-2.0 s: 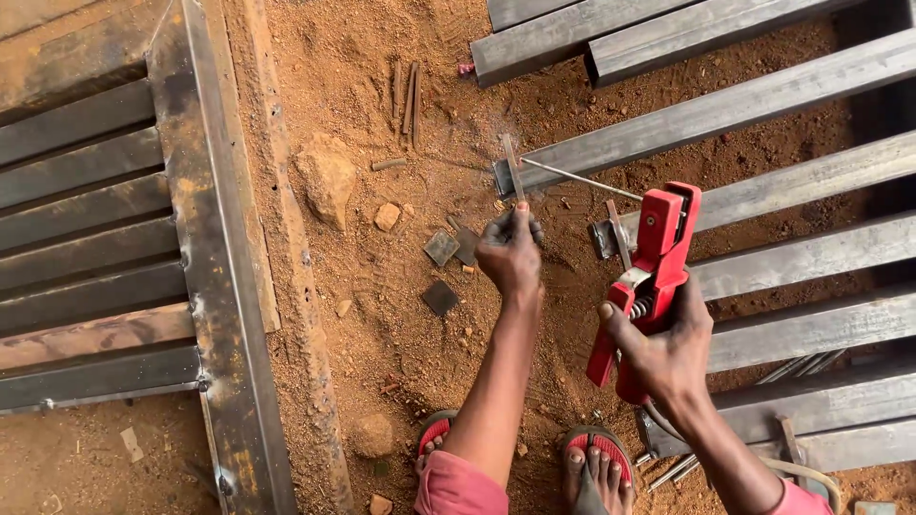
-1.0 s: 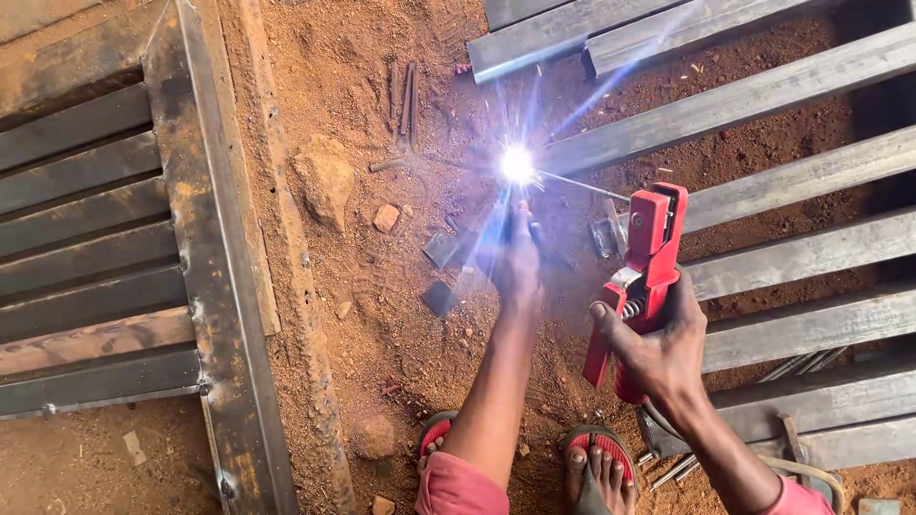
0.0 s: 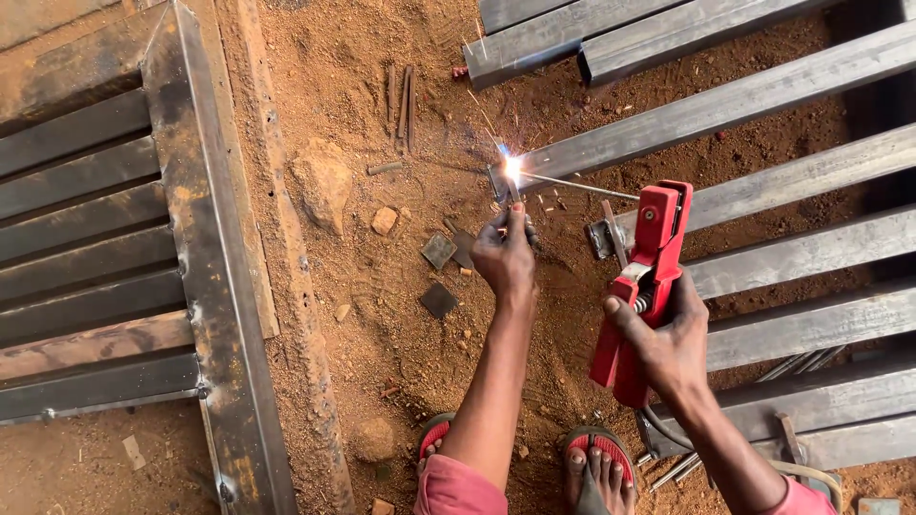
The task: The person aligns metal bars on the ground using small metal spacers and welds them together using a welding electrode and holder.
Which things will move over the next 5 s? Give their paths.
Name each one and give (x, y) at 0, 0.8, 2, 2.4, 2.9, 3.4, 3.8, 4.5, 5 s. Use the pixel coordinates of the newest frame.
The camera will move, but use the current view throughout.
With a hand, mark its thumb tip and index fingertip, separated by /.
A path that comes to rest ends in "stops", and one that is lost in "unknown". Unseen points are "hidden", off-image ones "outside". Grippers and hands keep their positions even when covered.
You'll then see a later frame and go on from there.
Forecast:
red welding electrode holder: (647, 286) (656, 280) (698, 310) (756, 254) (630, 265) (535, 288) stops
short rusty metal rod: (511, 180) (502, 170) (475, 151) stops
left hand: (517, 211)/(521, 218) (514, 208)/(506, 222) (402, 407)/(383, 353) (444, 299)/(418, 253) (383, 100)/(354, 89) (359, 47)/(329, 30) (371, 52)/(348, 45) (373, 42)/(350, 39) (381, 45)/(356, 37)
right hand: (607, 304)/(641, 268) (632, 285)/(642, 269) (682, 303)/(679, 294) (719, 275)/(724, 242) (605, 373)/(676, 272) (525, 320)/(541, 246) (539, 324)/(540, 249) stops

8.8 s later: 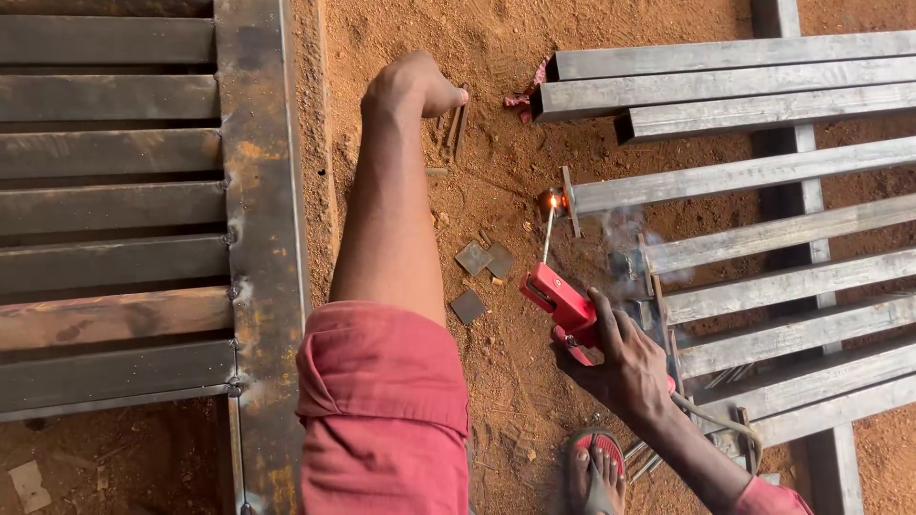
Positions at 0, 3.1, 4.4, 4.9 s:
short rusty metal rod: (571, 202) (591, 241) hidden hidden
square steel tube: (736, 173) (743, 170) (717, 214) (712, 206)
left hand: (463, 95)/(421, 79) (611, 195)/(611, 200) (646, 245)/(636, 250) (638, 226)/(630, 241)

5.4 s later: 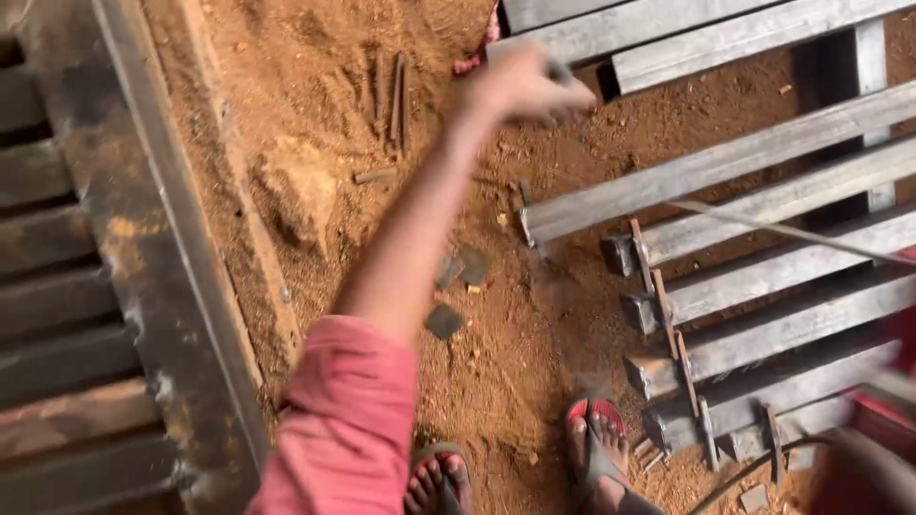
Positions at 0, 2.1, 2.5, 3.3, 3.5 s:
red welding electrode holder: (887, 365) (587, 306) stops
left hand: (590, 103)/(572, 105) (117, 27)/outside (112, 26)/outside (126, 30)/outside (121, 25)/outside
right hand: (825, 394)/(859, 337) (549, 347)/(601, 287) (553, 350)/(602, 291) (544, 355)/(593, 300) (546, 355)/(591, 305)

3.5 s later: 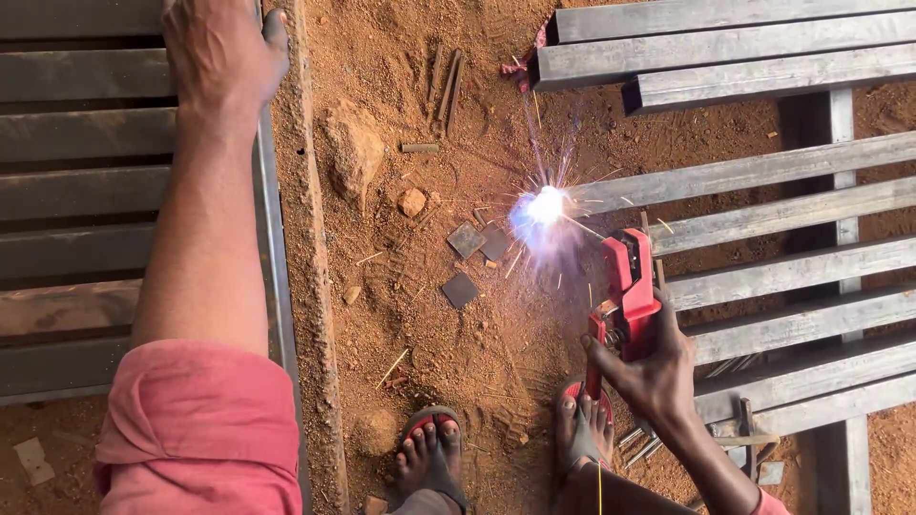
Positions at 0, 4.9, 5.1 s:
red welding electrode holder: (627, 305) (810, 280) (859, 280)
small square metal plate: (465, 240) (567, 150) (602, 172)
left hand: (272, 23)/outside (567, 182)/(550, 174) (584, 204)/(572, 189)
right hand: (590, 342)/(634, 301) (793, 290)/(793, 270) unknown

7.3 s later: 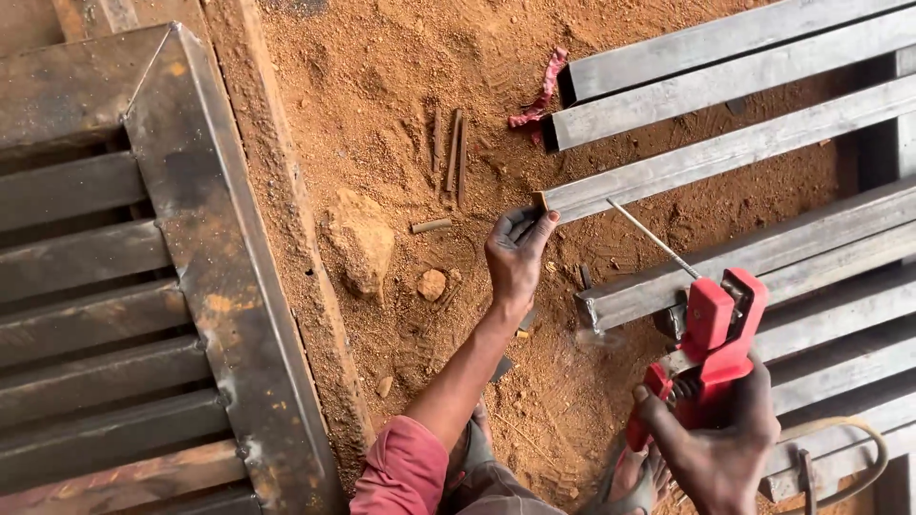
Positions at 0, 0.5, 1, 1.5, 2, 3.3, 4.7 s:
red welding electrode holder: (701, 358) (716, 360) (702, 357) (666, 333) (623, 315) (633, 314) (629, 302)
left hand: (553, 221)/(541, 214) (550, 220)/(539, 212) (554, 222)/(543, 215) (555, 218)/(545, 214) (562, 244)/(536, 209) (571, 247)/(546, 214) (571, 259)/(538, 208)
right hand: (650, 396)/(713, 346) (655, 400)/(718, 354) (648, 394)/(707, 348) (618, 372)/(674, 323) (585, 352)/(657, 293) (595, 349)/(662, 291) (588, 337)/(634, 287)

